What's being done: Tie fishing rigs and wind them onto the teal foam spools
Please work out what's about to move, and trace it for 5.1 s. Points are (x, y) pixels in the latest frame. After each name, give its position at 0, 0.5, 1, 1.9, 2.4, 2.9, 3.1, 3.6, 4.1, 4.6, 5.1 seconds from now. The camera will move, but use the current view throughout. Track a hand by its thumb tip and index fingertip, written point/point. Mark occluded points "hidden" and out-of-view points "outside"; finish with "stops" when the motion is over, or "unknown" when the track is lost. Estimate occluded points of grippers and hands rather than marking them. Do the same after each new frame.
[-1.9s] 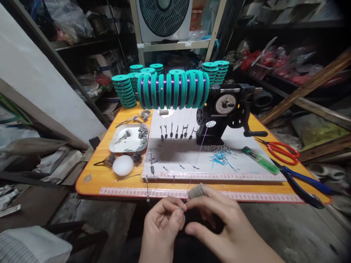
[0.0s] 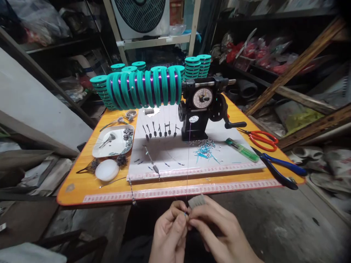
fishing rig line with grey sinker: (156, 169) (161, 173) (158, 170) (162, 171) (162, 169) (172, 171) (168, 170) (168, 171) (163, 169) (175, 170) (163, 169)
left hand: (184, 212)/(187, 216) (195, 218)/(196, 229) (180, 236)/(185, 236) (170, 222)/(171, 230) (175, 221)/(171, 229) (171, 229)/(179, 225) (174, 224)/(177, 232) (179, 224)/(176, 233) (177, 223)/(173, 233) (178, 225)/(182, 226) (174, 225)/(172, 233)
right hand: (196, 219)/(191, 223) (216, 233)/(205, 227) (199, 236)/(189, 227) (186, 201)/(169, 199) (183, 236)/(181, 236) (182, 206)/(173, 213) (187, 205)/(173, 208) (186, 232)/(185, 230) (190, 226)/(181, 230) (186, 209)/(177, 212) unknown

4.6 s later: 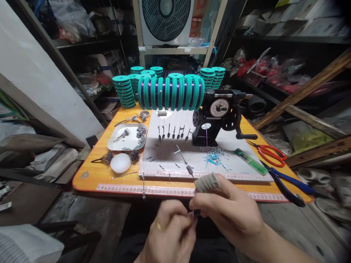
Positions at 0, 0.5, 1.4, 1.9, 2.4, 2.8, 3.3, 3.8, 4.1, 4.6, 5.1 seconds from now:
fishing rig line with grey sinker: (190, 170) (178, 168) (177, 168) (189, 170) (182, 168) (188, 170) (169, 175) (182, 170) (185, 169) (160, 168) (168, 168)
left hand: (189, 221)/(194, 222) (189, 218)/(185, 227) (191, 221)/(185, 227) (190, 226)/(200, 225) (191, 221)/(188, 229) (197, 225)/(194, 232) (203, 232)/(203, 239) (176, 220)/(184, 227) (178, 225)/(188, 220) (181, 218)/(178, 225) (187, 223)/(187, 229)

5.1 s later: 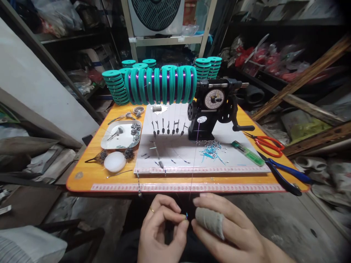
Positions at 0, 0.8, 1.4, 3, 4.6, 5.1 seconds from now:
fishing rig line with grey sinker: (161, 165) (164, 163) (168, 163) (167, 155) (169, 160) (158, 165)
left hand: (182, 219)/(182, 225) (165, 212)/(168, 215) (176, 212)/(173, 218) (169, 196)/(164, 177) (175, 221)/(179, 219) (154, 215)/(155, 215)
right hand: (202, 230)/(195, 231) (188, 212)/(175, 204) (187, 215)/(182, 218) (183, 191)/(177, 191) unknown

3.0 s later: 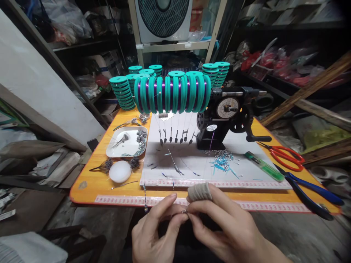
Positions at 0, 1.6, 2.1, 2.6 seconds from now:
fishing rig line with grey sinker: (177, 169) (181, 176) (169, 182) (165, 181)
left hand: (180, 215)/(175, 196) (191, 255)/(196, 253) (166, 245)/(168, 247) (132, 204)/(129, 186)

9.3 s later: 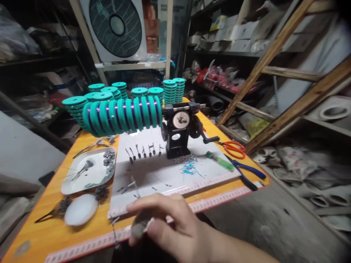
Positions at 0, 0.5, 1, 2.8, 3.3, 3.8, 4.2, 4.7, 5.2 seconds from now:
red-handled scissors: (233, 149) (227, 150) outside (231, 156) stops
fishing rig line with grey sinker: (138, 197) (133, 198) (131, 198) hidden (133, 208) (117, 231) (105, 255) outside outside
thin metal needle: hidden hidden outside hidden (71, 252) outside stops
right hand: (156, 233)/(131, 219) (229, 149)/(226, 144) (204, 262)/(182, 246) (180, 227)/(171, 211) (141, 248)/(142, 259) outside (100, 193)/(108, 215) (114, 187)/(125, 203) (116, 186)/(124, 203)

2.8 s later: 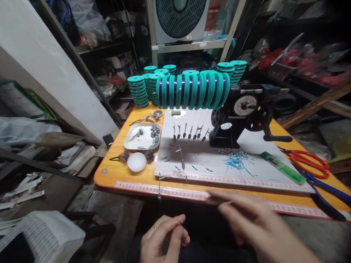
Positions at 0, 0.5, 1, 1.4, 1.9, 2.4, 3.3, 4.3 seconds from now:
fishing rig line with grey sinker: hidden (179, 173) (173, 182) (168, 192) (172, 221) (166, 242) (170, 189) (174, 190)
thin metal needle: hidden (139, 182) (129, 188) stops
right hand: (223, 206)/(212, 191) (187, 204)/(182, 213) (187, 230)/(177, 220) (169, 147)/(173, 166) (177, 148)/(182, 164) (177, 148)/(181, 163) (174, 150)/(162, 156) (175, 118)/(190, 136)

